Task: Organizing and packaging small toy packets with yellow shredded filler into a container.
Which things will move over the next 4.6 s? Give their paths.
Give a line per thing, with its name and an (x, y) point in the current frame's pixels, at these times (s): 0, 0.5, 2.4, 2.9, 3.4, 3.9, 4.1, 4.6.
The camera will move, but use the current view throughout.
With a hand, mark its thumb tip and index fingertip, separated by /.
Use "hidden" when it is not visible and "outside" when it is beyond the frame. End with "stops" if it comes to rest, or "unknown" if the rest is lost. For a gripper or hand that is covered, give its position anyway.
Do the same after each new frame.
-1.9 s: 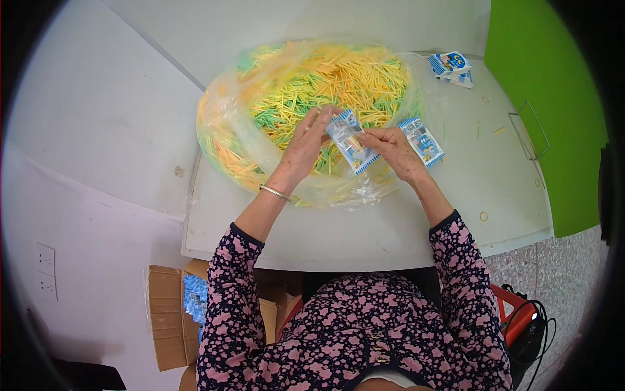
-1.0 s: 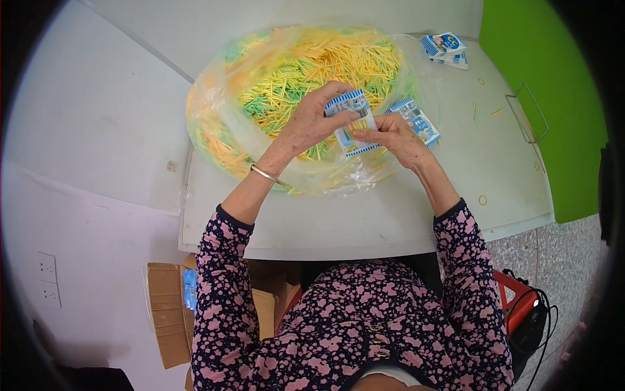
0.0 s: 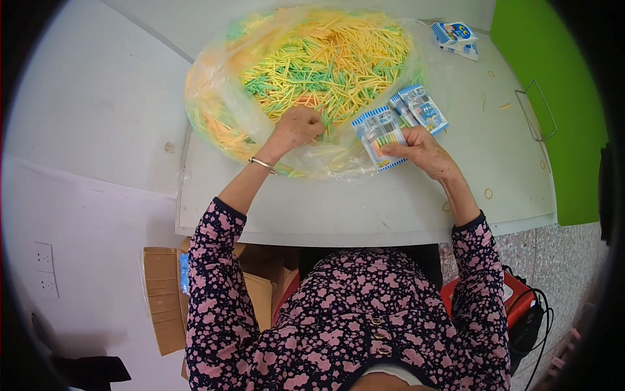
blue and white toy packet: (381, 139) (370, 145) (376, 143) (373, 141) (374, 164) stops
blue and white toy packet: (425, 109) (425, 109) (425, 109) (425, 109) (424, 109) (425, 106) (426, 107) (397, 122)
small pale orange stick: hidden (337, 88) (371, 114) hidden hidden hidden hidden hidden
left hand: (323, 126)/(310, 131) (332, 76)/(334, 75) (368, 115)/(372, 115) (372, 127)/(371, 106) (377, 136)/(377, 117) (402, 102)/(393, 80) (406, 96)/(399, 74) (387, 110)/(383, 109)
right hand: (384, 148)/(380, 148) (376, 153)/(372, 157) (379, 151)/(371, 154) (382, 152)/(376, 153) (426, 116)/(434, 113) (441, 104)/(441, 104) (443, 97)/(443, 90) (402, 117)/(399, 115)

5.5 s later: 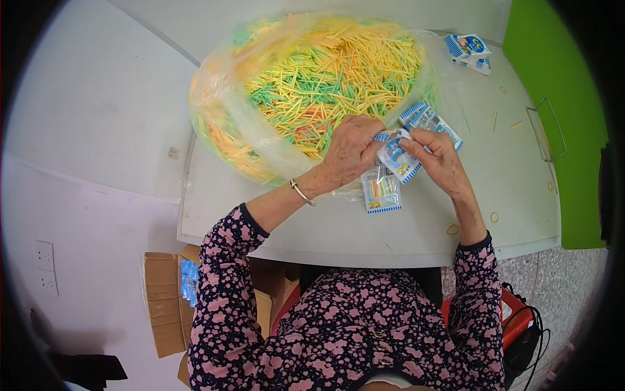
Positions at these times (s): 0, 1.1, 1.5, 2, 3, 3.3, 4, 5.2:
blue and white toy packet: (399, 155) (409, 131) (412, 110) (371, 76) (359, 80) (360, 108) (355, 120) (353, 108)
bunch of pink, yellow and green sticks: hidden hidden (296, 83) (335, 107) (316, 104) (299, 81) (314, 79) (359, 115)
left hand: (386, 140)/(382, 138) (303, 124)/(308, 116) (303, 92)/(303, 94) (327, 92)/(335, 93) (315, 82)/(321, 90) (295, 61)/(311, 72) (322, 63)/(349, 81) (348, 114)/(339, 82)
right hand: (404, 146)/(405, 150) (418, 130)/(414, 135) (420, 112)/(417, 126) (379, 78)/(371, 80) (366, 77)/(366, 84) (371, 104)/(372, 111) (365, 119)/(363, 125) (365, 107)/(356, 106)

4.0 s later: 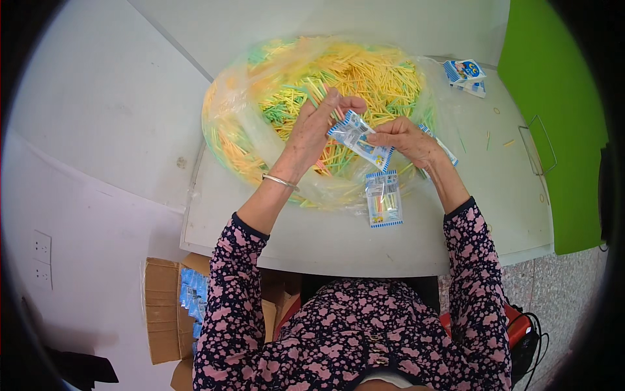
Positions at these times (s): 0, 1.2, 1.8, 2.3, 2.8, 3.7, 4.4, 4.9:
blue and white toy packet: (361, 140) (358, 129) (372, 139) (395, 138) (386, 148) (377, 164) (375, 172) (371, 176)
bunch of pink, yellow and green sticks: (326, 102) (364, 136) (376, 145) (398, 145) (389, 154) (379, 171) (378, 178) (376, 181)
small yellow stick: hidden hidden hidden hidden hidden (358, 141) (357, 151) (353, 160)
left hand: (334, 88)/(357, 105) (354, 135)/(346, 105) (369, 136)/(366, 109) (343, 152)/(325, 156) (334, 142)/(329, 148) (347, 141)/(345, 149) (332, 152)/(330, 148) (351, 155)/(349, 149)
right hand: (369, 140)/(367, 145) (370, 129)/(361, 128) (371, 153)/(367, 152) (398, 145)/(390, 140) (389, 154)/(381, 154) (382, 170)/(378, 176) (382, 177)/(376, 180) (377, 183)/(370, 182)

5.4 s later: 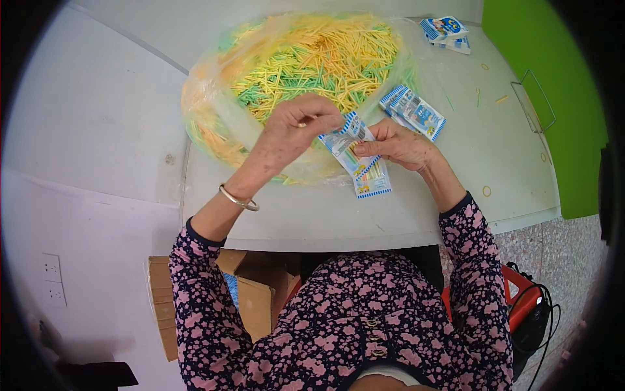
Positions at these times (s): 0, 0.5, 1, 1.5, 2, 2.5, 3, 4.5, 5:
blue and white toy packet: (350, 144) (341, 121) (346, 122) (346, 131) (344, 129) (345, 138) (391, 91) (351, 136) (370, 116)
bunch of pink, yellow and green sticks: (354, 150) (344, 128) (348, 131) (348, 141) (349, 138) (349, 148) (391, 99) (354, 143) (373, 126)
left hand: (334, 119)/(335, 120) (338, 125)/(342, 113) (341, 128)/(335, 102) (348, 131)/(342, 109) (352, 132)/(344, 112) (348, 129)/(342, 111) (319, 114)/(314, 110) (309, 80)/(311, 73) (339, 105)/(346, 89)
right hand: (358, 150)/(350, 152) (357, 115)/(343, 128) (352, 138)/(343, 132) (353, 148)/(344, 142) (353, 148)/(347, 144) (353, 148)/(345, 147) (393, 104)/(384, 97) (360, 144)/(359, 149) (374, 130)/(361, 136)

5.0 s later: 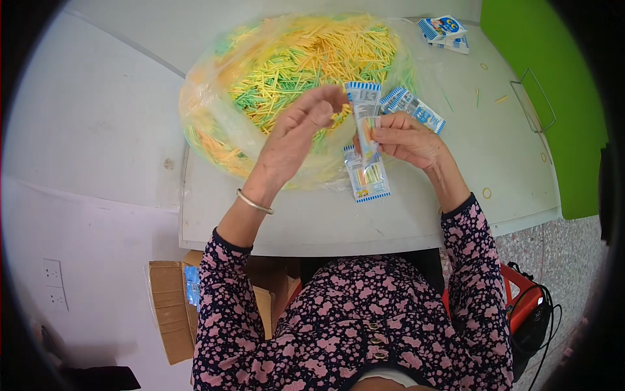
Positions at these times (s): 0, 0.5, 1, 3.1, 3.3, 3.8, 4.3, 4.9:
blue and white toy packet: (366, 120) (333, 109) (351, 107) (340, 118) (338, 113) (329, 118) (340, 133) (368, 180)
bunch of pink, yellow and green sticks: (369, 130) hidden hidden hidden hidden (339, 121) (350, 141) (369, 185)
left hand: (334, 110)/(341, 93) (343, 106)/(338, 97) (351, 119)/(346, 99) (345, 132)/(337, 103) (346, 125)/(335, 98) (335, 129)/(336, 117) (343, 130)/(334, 109) (360, 160)/(353, 130)
right hand: (370, 134)/(358, 140) (362, 115)/(352, 117) (357, 129)/(350, 123) (346, 144)/(343, 145) (347, 138)/(347, 141) (362, 136)/(366, 106) (353, 145)/(349, 145) (419, 117)/(429, 108)

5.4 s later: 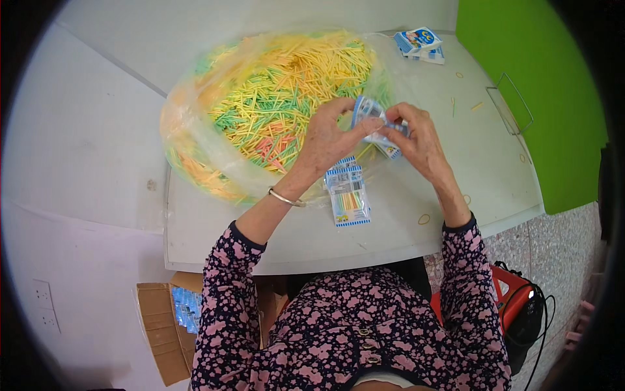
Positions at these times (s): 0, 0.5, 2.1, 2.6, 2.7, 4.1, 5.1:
blue and white toy packet: (379, 122) (366, 149) (374, 119) (370, 93) (339, 76) (266, 92) (297, 120)
bunch of yellow sticks: hidden hidden (270, 62) (277, 90) (278, 100) (291, 134) (253, 101)
left hand: (366, 126)/(359, 117) (355, 140)/(353, 136) (275, 83)/(277, 75) (280, 101)/(281, 107) (285, 108)/(291, 118) (301, 129)/(307, 134) (251, 85)/(266, 91)
right hand: (385, 131)/(391, 118) (370, 147)/(369, 143) (381, 127)/(385, 139) (375, 101)/(371, 111) (350, 84)/(346, 93) (279, 91)/(273, 98) (315, 120)/(315, 125)

